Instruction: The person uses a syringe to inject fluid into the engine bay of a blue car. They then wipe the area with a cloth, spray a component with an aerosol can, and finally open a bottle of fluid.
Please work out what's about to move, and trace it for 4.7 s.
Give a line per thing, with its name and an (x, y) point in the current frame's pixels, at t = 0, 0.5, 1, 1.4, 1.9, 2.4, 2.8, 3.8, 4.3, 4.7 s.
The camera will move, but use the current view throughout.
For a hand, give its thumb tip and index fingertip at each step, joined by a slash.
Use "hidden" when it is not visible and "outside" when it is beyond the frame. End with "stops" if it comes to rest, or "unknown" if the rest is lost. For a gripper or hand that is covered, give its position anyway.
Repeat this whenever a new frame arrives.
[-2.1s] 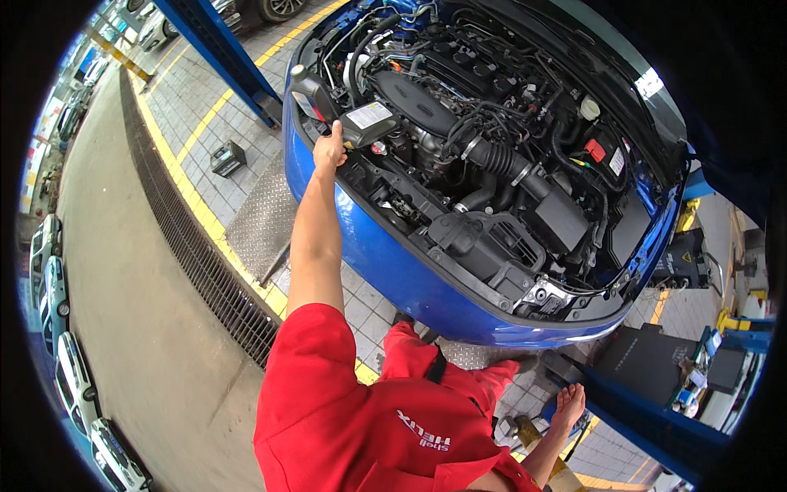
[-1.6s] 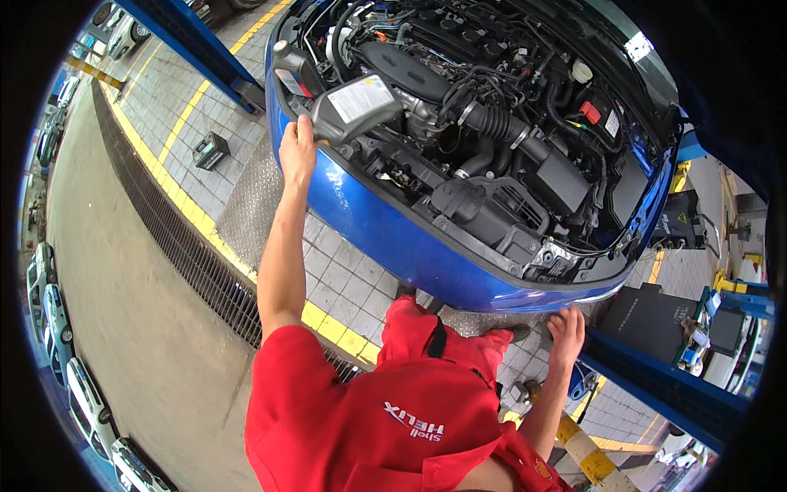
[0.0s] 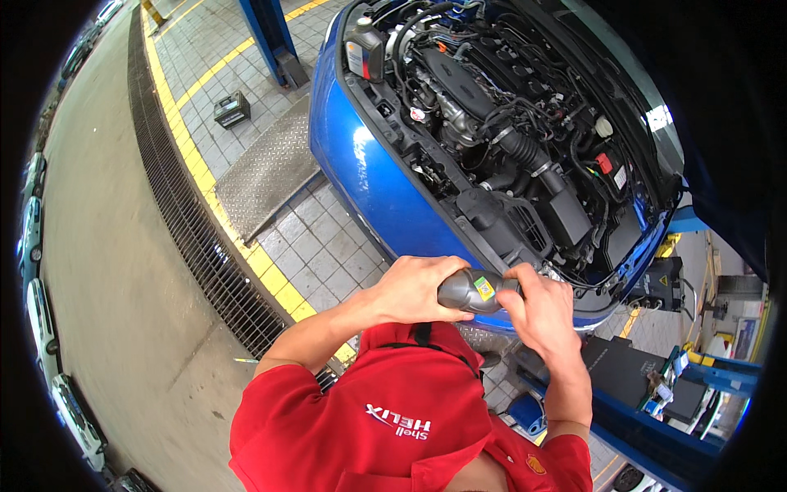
small grey oil bottle: (471, 292) (477, 291) (466, 294) (431, 309) (438, 301) (446, 315) (446, 321) (451, 331) (472, 340) (497, 387)
dark grey bottle cap: (515, 289) (527, 290) (516, 295) hidden hidden hidden hidden (488, 352) (506, 393) (517, 417)
left hand: (464, 322)/(466, 276) (474, 324)/(474, 275) (455, 331)/(465, 281) (405, 338)/(442, 300) (412, 328)/(440, 292) (417, 339)/(447, 305) (420, 343)/(451, 311) (432, 353)/(460, 318) (448, 359)/(476, 328) (475, 404)/(505, 378)
right hand: (499, 295)/(510, 283) (508, 283)/(524, 283) (486, 302)/(511, 293) (453, 349)/(475, 321) (463, 343)/(478, 323) (470, 357)/(483, 339) (469, 362)/(484, 346) (472, 362)/(490, 339) (486, 382)/(506, 356) (502, 413)/(519, 410)

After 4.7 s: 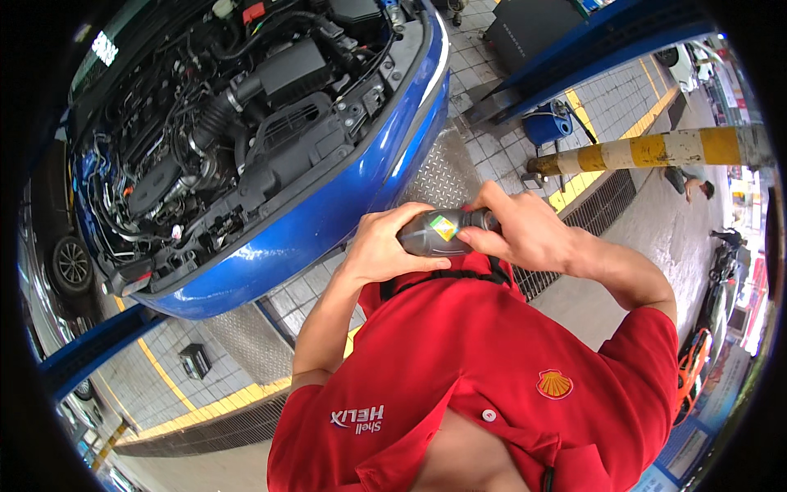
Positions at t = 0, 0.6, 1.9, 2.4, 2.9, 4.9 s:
small grey oil bottle: (435, 232) (579, 248) (586, 238) (598, 236) (612, 231) (608, 226)
dark grey bottle cap: (488, 220) (603, 264) (650, 238) (655, 246) (664, 245) (669, 234)
white foil bottle seal: hidden hidden (601, 238) (621, 236) (647, 222) (642, 229)
left hand: (447, 264)/(434, 212) (557, 269)/(561, 236) (584, 255)/(586, 220) (602, 255)/(597, 220) (623, 249)/(608, 211) (610, 254)/(607, 208)
right hand: (468, 243)/(482, 210) (598, 276)/(607, 256) (649, 244)/(639, 223) (641, 255)/(644, 228) (653, 239)/(656, 232) (659, 232)/(652, 236)

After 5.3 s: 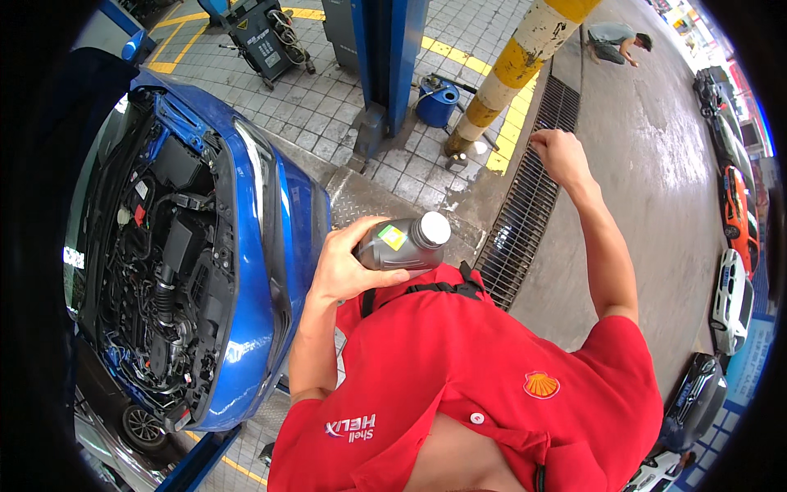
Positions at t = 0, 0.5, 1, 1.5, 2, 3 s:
small grey oil bottle: (400, 246) (405, 262) (405, 264) (398, 263) (387, 255) (378, 249)
dark grey bottle cap: (486, 203) (467, 228) (459, 228) (449, 226) (442, 217) (438, 188)
white foil bottle seal: (434, 228) (445, 253) (444, 255) (436, 255) (423, 240) (389, 231)
left hand: (407, 276)/(391, 222) (405, 293)/(406, 235) (410, 297)/(406, 240) (403, 295)/(400, 239) (398, 284)/(387, 232) (387, 279)/(371, 226)
right hand: (525, 145)/(525, 134) (449, 261)/(430, 251) (438, 259)/(433, 254) (431, 260)/(425, 254) (417, 242)/(410, 241) (401, 221)/(390, 200)

